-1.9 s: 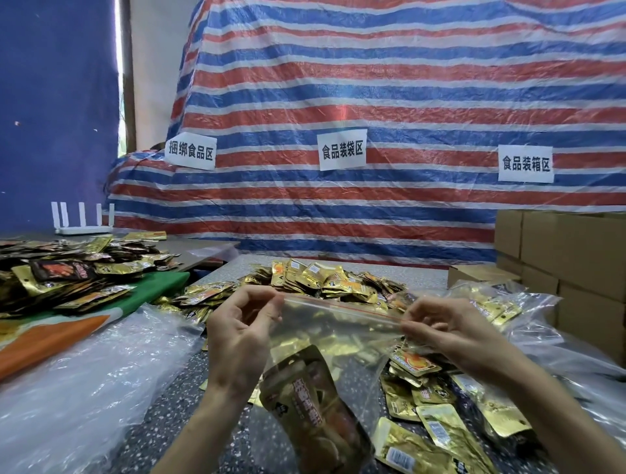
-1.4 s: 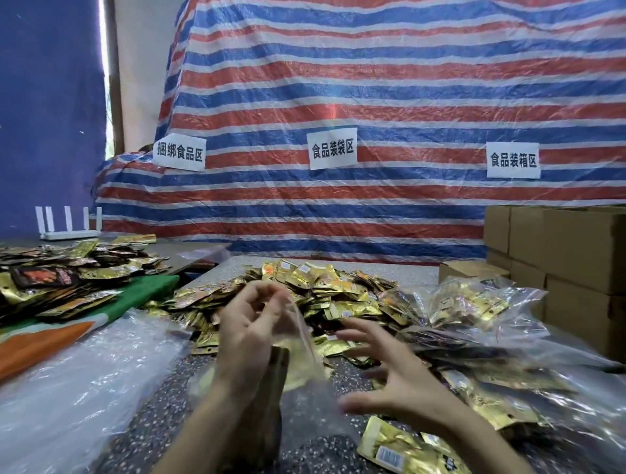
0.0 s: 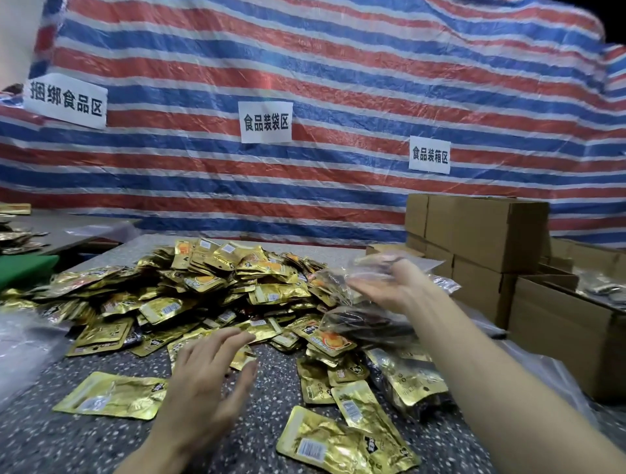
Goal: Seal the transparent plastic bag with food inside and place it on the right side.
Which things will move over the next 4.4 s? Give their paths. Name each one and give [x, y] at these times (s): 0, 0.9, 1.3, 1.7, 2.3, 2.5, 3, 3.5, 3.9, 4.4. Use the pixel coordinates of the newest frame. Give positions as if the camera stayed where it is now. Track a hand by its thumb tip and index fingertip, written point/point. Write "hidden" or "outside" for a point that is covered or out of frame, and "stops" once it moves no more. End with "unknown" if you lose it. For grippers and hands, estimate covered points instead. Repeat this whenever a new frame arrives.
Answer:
clear zip bag with golden packets: [391, 269] [311, 302] stops
clear zip bag: hidden outside outside [14, 345] [228, 364] [242, 372] [226, 404] [227, 422] [249, 386] [223, 390]
left hand: [260, 365]/[257, 340] [70, 366]/[62, 354] outside [2, 307]/[10, 325] [266, 382]/[268, 375] [272, 398]/[269, 376] [270, 383]/[267, 393] [275, 390]/[268, 414] [222, 358]/[217, 391] [222, 342]/[207, 373]
right hand: [367, 267]/[363, 268] [264, 372]/[264, 379] [263, 370]/[266, 381] [271, 364]/[268, 372] [280, 346]/[280, 371] [280, 360]/[280, 371] [260, 385]/[268, 389] [254, 375]/[267, 394] [304, 342]/[316, 365] [275, 379]/[272, 381]

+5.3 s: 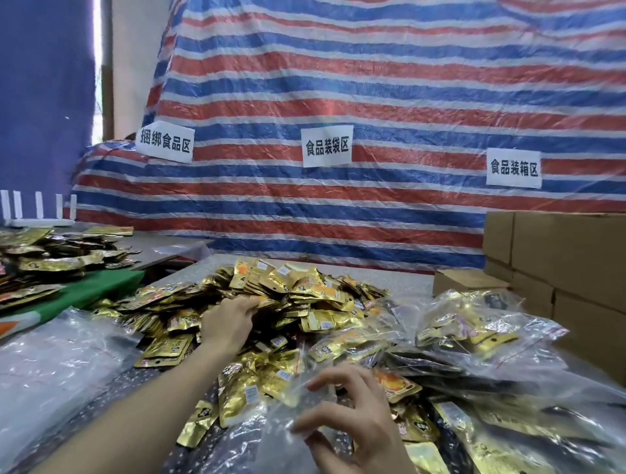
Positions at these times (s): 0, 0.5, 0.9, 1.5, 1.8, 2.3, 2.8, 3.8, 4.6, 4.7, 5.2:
clear zip bag: [274, 430] [247, 454] [237, 466] [278, 449] [285, 436] [279, 424] [307, 384] [275, 432] [268, 458] [266, 457] [271, 448]
bundle of golden food packets: [256, 305] [254, 303] [287, 324] [288, 430] [294, 430] [275, 443] [303, 415] [270, 447] [264, 465] [259, 463] [270, 453]
bundle of golden food packets: hidden hidden hidden hidden hidden hidden [251, 287] [311, 316] [317, 374] [311, 368] [315, 337]
left hand: [252, 299]/[260, 293] [229, 282]/[234, 268] [239, 285]/[257, 286] [290, 372]/[295, 365] [268, 375]/[290, 365] [260, 289]/[263, 287] [277, 290]/[261, 290] [269, 293]/[267, 279] [314, 377]/[321, 360] [309, 354]/[315, 349] [304, 321]/[314, 310]
right hand: [298, 435]/[292, 423] [304, 425]/[295, 419] [291, 438]/[292, 438] [317, 398]/[320, 394] [331, 389]/[330, 385] [326, 394]/[327, 388] [317, 394]/[314, 395] [322, 399]/[322, 395] [319, 406]/[322, 399] [315, 409]/[316, 400] [311, 409]/[319, 409]

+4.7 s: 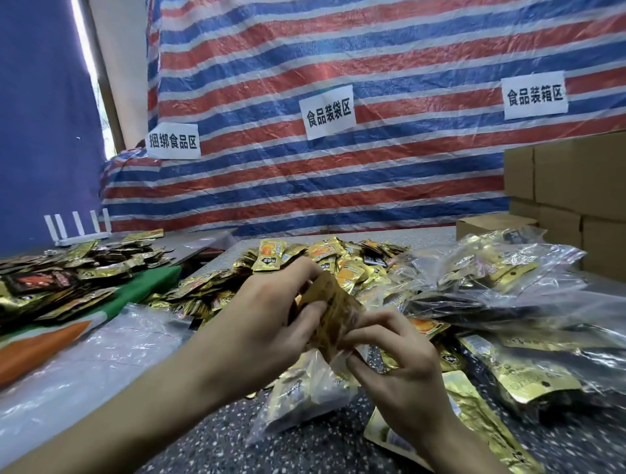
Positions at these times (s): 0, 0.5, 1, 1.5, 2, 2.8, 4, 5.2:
clear zip bag: [308, 391] [311, 384] [303, 392] [310, 392] [304, 387] [305, 371] [330, 356] [309, 325]
bundle of golden food packets: [303, 396] [311, 388] [298, 397] [305, 399] [304, 393] [302, 388] [316, 404] [298, 370]
bundle of golden food packets: [331, 313] [329, 285] [337, 315] [335, 311] [369, 309] [354, 340] [327, 389] [320, 349]
left hand: [328, 302]/[332, 297] [317, 274]/[324, 264] [335, 300]/[341, 301] [341, 273]/[342, 285] [336, 331]/[329, 340] [303, 309]/[313, 309] [321, 262]/[334, 261] [255, 255]/[270, 260]
right hand: [343, 350]/[344, 343] [341, 351]/[347, 350] [332, 360]/[337, 354] [337, 349]/[343, 344] [345, 338]/[355, 325] [341, 350]/[349, 341] [360, 345]/[368, 273] [394, 279]/[377, 281]

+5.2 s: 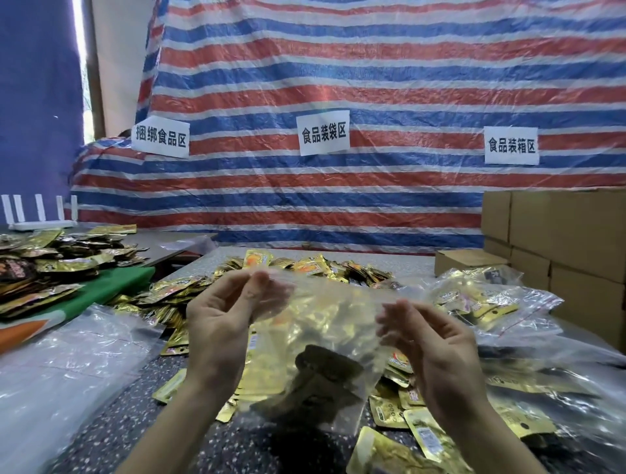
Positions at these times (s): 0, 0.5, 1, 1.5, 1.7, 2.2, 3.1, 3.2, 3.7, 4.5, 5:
clear zip bag: [313, 352] [317, 369] [279, 396] [230, 392] [232, 403] [251, 419] [282, 393] [288, 393] [297, 391] [323, 397] [338, 346]
bundle of golden food packets: [298, 401] [315, 416] [304, 432] [289, 431] [292, 433] [303, 445] [315, 431] [317, 432] [316, 421] [305, 427] [321, 383]
bundle of golden food packets: [323, 379] [340, 387] [312, 422] [299, 425] [302, 427] [310, 438] [323, 427] [324, 428] [327, 418] [315, 423] [331, 372]
left hand: [265, 272]/[275, 278] [278, 284]/[284, 293] [284, 298]/[290, 309] [281, 301]/[288, 320] [283, 295]/[292, 317] [274, 294]/[284, 312] [262, 285]/[274, 305] [262, 285]/[274, 308] [253, 281]/[266, 303] [265, 293]/[275, 320] [289, 309]/[295, 289]
right hand: [407, 313]/[381, 310] [408, 293]/[395, 303] [263, 311]/[293, 314] [268, 309]/[288, 325] [286, 307]/[289, 318] [285, 317]/[303, 330] [339, 354]/[360, 365] [345, 358]/[366, 370] [372, 373]/[383, 373] [342, 471]/[342, 384] [334, 352]/[330, 348]

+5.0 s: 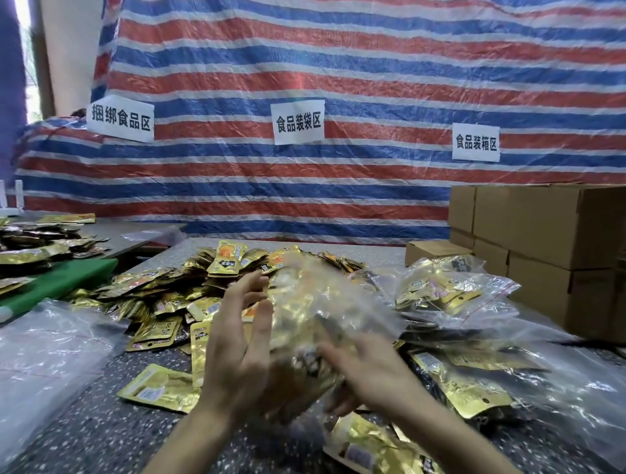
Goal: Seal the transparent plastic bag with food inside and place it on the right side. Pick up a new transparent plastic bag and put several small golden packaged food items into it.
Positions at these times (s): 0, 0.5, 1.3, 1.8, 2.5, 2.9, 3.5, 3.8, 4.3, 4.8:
clear zip bag: [318, 332] [428, 277] [408, 291] stops
clear zip bag: hidden hidden hidden outside outside [240, 282] [297, 397] [285, 463] [281, 410] [279, 436]
bundle of golden food packets: [298, 371] [413, 280] hidden hidden hidden hidden hidden hidden hidden hidden
bundle of golden food packets: [308, 360] [421, 277] hidden hidden hidden hidden hidden hidden hidden hidden
bundle of golden food packets: [203, 352] [203, 352] [203, 352] [203, 352] [203, 352] [203, 352] [203, 352] [203, 352] [203, 352] [232, 349]
left hand: [266, 298]/[272, 278] [292, 322]/[295, 304] [310, 345]/[305, 366] [113, 375]/[98, 361] outside [232, 317]/[231, 314] [338, 425]/[330, 411] [321, 377]/[329, 410] [261, 325]/[265, 359] [256, 365]/[216, 365]
right hand: [311, 340]/[307, 336] [405, 271]/[385, 282] [315, 362]/[309, 377] [322, 366]/[324, 380] [320, 373]/[323, 391] [342, 339]/[335, 380] [341, 368]/[342, 378] [324, 388]/[332, 400] [358, 356]/[367, 371] [338, 368]/[340, 374]

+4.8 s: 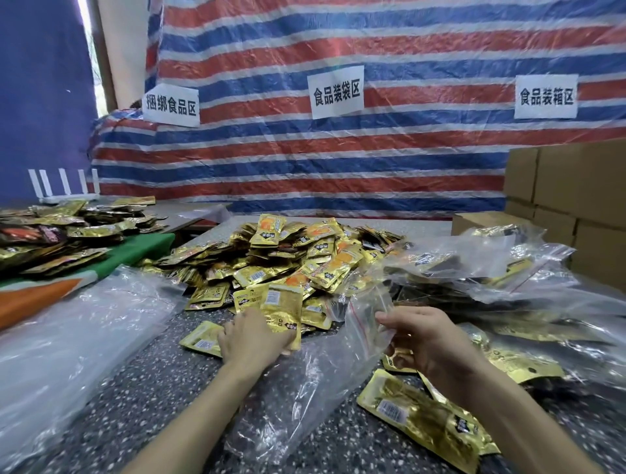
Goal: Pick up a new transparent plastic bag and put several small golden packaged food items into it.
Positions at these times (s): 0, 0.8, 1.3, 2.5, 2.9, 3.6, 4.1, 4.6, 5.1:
clear zip bag: [313, 381] [310, 368] [319, 378] [336, 331] [353, 329] [362, 325] [369, 321] [368, 323] [361, 329]
bundle of golden food packets: [272, 308] [334, 245] [351, 309] [345, 313] [362, 351] [355, 342] [378, 326] [390, 339] [385, 351]
bundle of golden food packets: hidden hidden hidden hidden [301, 283] [301, 283] [319, 271] [315, 235] [391, 143]
left hand: [295, 326]/[259, 325] [291, 244]/[277, 232] [316, 308]/[318, 284] [348, 315]/[333, 256] [283, 236]/[279, 240] [307, 301]/[294, 286] [327, 285]/[330, 276] [255, 240]/[269, 250] [311, 59]/[308, 56]
right hand: [370, 327]/[372, 333] [366, 306]/[372, 331] [363, 305]/[373, 336] [381, 289]/[358, 313] [416, 273]/[388, 281] [428, 272]/[392, 279] [432, 268]/[393, 270] [428, 272]/[395, 289] [412, 275]/[399, 298]

